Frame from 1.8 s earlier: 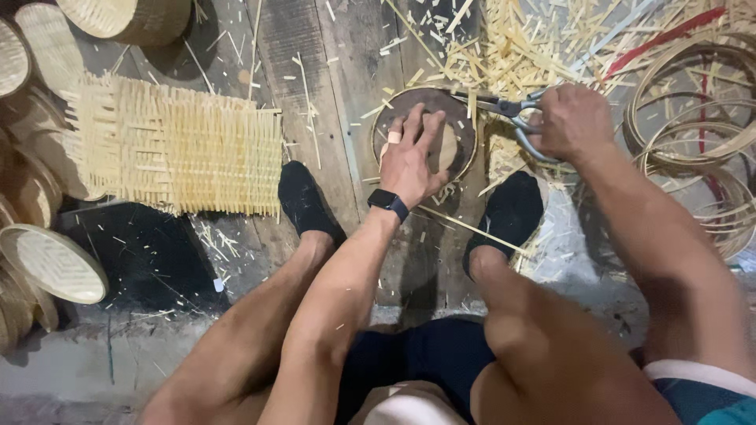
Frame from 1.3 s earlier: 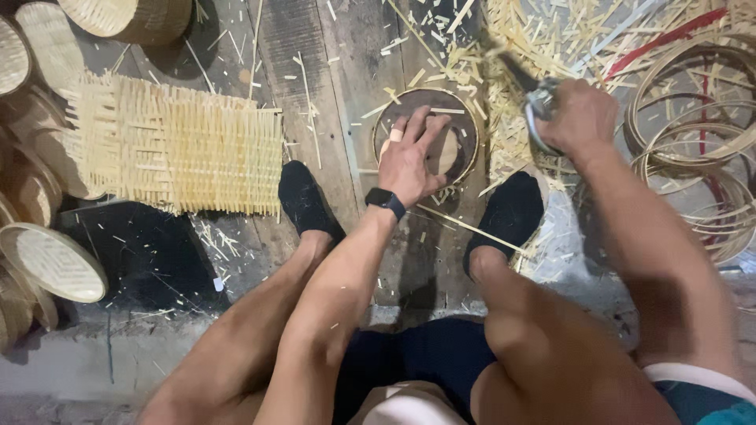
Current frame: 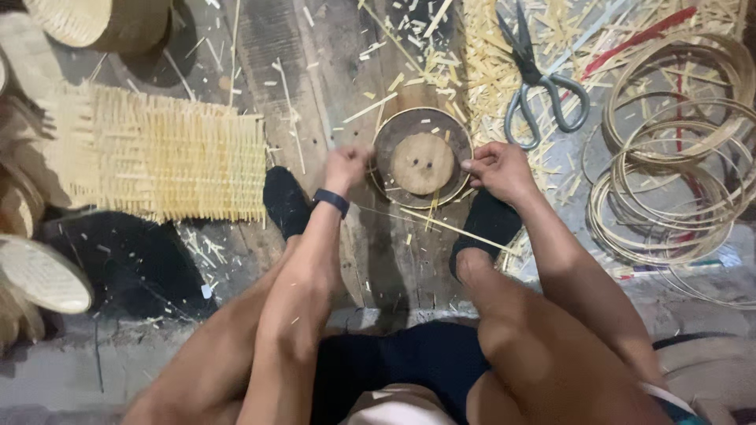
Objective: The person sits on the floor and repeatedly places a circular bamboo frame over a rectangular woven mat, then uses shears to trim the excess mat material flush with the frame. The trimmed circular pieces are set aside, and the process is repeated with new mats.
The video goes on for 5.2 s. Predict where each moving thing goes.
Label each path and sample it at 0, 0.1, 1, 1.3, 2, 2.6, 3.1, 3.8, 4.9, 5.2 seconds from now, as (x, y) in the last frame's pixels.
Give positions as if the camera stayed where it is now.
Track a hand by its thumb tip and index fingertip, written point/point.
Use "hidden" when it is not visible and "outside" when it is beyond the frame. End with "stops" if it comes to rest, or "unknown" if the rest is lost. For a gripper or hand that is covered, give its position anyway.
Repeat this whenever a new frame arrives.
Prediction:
round dark wooden mold: (421, 158) (423, 161) (426, 142) (425, 163) (472, 165) (454, 157) (400, 131) (405, 128) hidden hidden
round woven bamboo tray: (421, 158) (422, 161) (426, 145) (419, 165) (403, 161) hidden hidden hidden hidden hidden
rectangular woven bamboo mat: (198, 162) (198, 162) (198, 162) (198, 162) (198, 162) (198, 162) (198, 162) (209, 145) (391, 129) (389, 129)
left hand: (368, 146)/(366, 152) (376, 163)/(375, 163) (399, 178)/(403, 186) (389, 173)/(386, 170) (358, 159)/(357, 155) (408, 144)/(414, 152) (242, 171)/(221, 190) (196, 194)/(192, 198) (410, 146)/(430, 91) (408, 146)/(431, 94)
right hand: (465, 166)/(472, 165) (465, 165)/(472, 165) (461, 165)/(465, 176) (438, 188)/(467, 125) (496, 175)/(474, 154) (485, 161)/(453, 148) (432, 164)/(432, 162) (459, 147)/(456, 153) (478, 145)/(475, 137) (477, 146)/(472, 138)

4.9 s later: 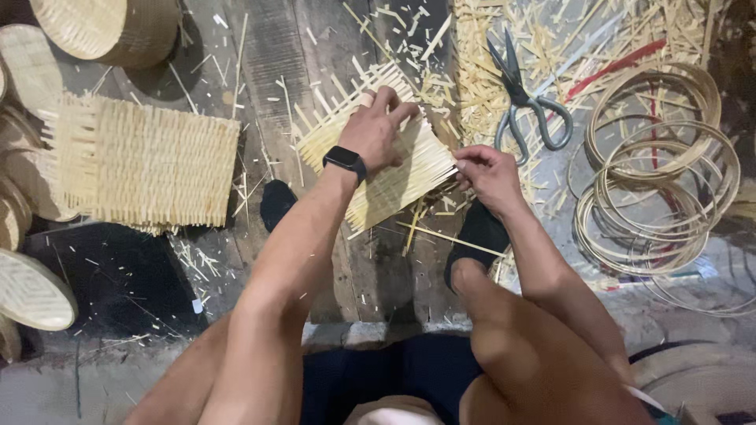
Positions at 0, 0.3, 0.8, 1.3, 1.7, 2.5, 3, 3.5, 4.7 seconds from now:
rectangular woven bamboo mat: (378, 148) (375, 148) (377, 150) (377, 151) (378, 150) (376, 145) (393, 150) (387, 143) (403, 145)
left hand: (396, 163)/(415, 113) (394, 163)/(416, 116) (397, 165)/(414, 115) (397, 165)/(413, 124) (399, 162)/(415, 121) (333, 171)/(326, 164) (341, 168)/(334, 163) (333, 165)/(313, 154) (352, 186)/(393, 200)
right hand: (458, 163)/(456, 157) (458, 165)/(453, 158) (463, 175)/(459, 171) (455, 177)/(457, 179) (454, 176)/(458, 177) (421, 153)/(433, 143) (430, 160)/(441, 156) (544, 125)/(559, 115) (609, 212)/(617, 196)

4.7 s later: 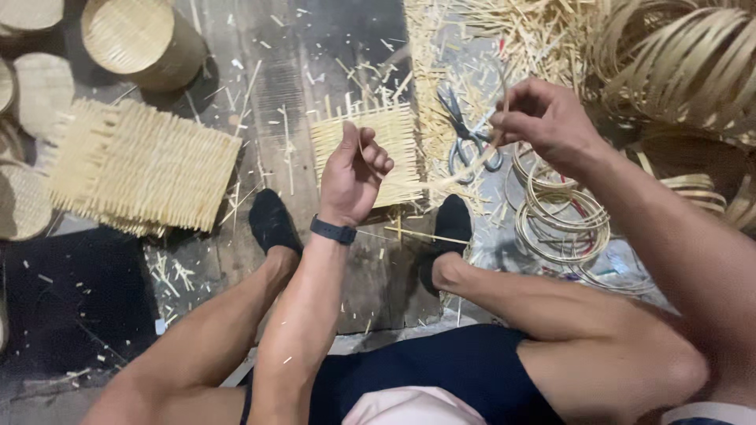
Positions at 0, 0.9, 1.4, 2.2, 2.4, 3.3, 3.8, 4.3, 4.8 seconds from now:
thin bamboo hoop: (435, 124) (380, 140) (363, 145) (362, 161) (361, 159) (366, 165) (362, 164) (365, 157) (367, 159)
left hand: (342, 127)/(370, 138) (308, 124)/(319, 146) (312, 146)/(313, 148) (323, 173)/(317, 171) (322, 171)/(315, 169) (325, 177)/(318, 173) (324, 173)/(318, 170) (348, 123)/(346, 119) (349, 128)/(347, 120)
right hand: (496, 116)/(499, 111) (450, 104)/(452, 145) (414, 133)/(417, 128) (398, 147)/(400, 142) (400, 147)/(403, 144) (403, 154)/(411, 152) (399, 151)/(404, 149) (347, 209)/(339, 168) (350, 211)/(340, 174)

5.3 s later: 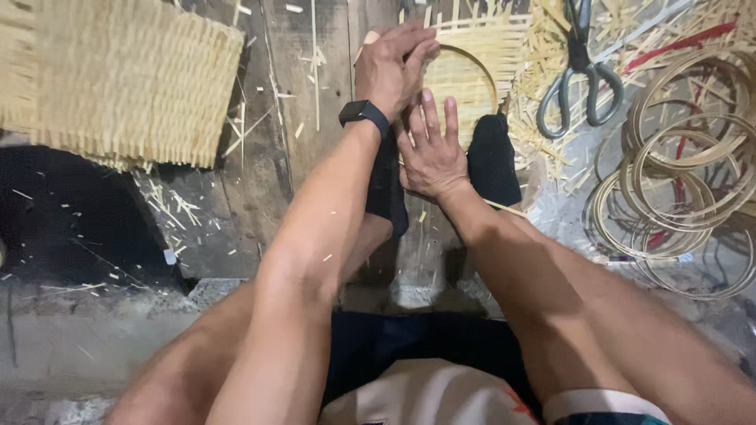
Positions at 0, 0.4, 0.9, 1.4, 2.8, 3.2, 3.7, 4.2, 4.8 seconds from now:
large metal shears: (579, 64) (579, 64) (579, 64) (579, 64) (579, 64) (579, 64) (553, 112) (510, 103) (529, 106)
rectangular woven bamboo mat: (455, 83) (438, 110) (434, 108) (426, 116) (444, 107) (457, 119) (448, 111) (447, 118) (451, 123)
thin bamboo hoop: (442, 100) (437, 112) (432, 112) (427, 116) (445, 111) (455, 117) (445, 111) (443, 118) (446, 123)
left hand: (431, 46)/(430, 33) (429, 53)/(429, 49) (430, 47)/(410, 29) (375, 92)/(378, 91) (329, 140)/(332, 127) (434, 137)/(407, 103) (469, 147)/(424, 74) (459, 152)/(446, 87) (432, 157)/(475, 107)
right hand: (401, 156)/(396, 113) (448, 60)/(452, 39) (435, 22)/(420, 29) (390, 61)/(416, 63) (409, 147)/(411, 95) (490, 96)/(500, 72) (542, 152)/(547, 135) (505, 127)/(542, 104) (542, 126)/(559, 120)

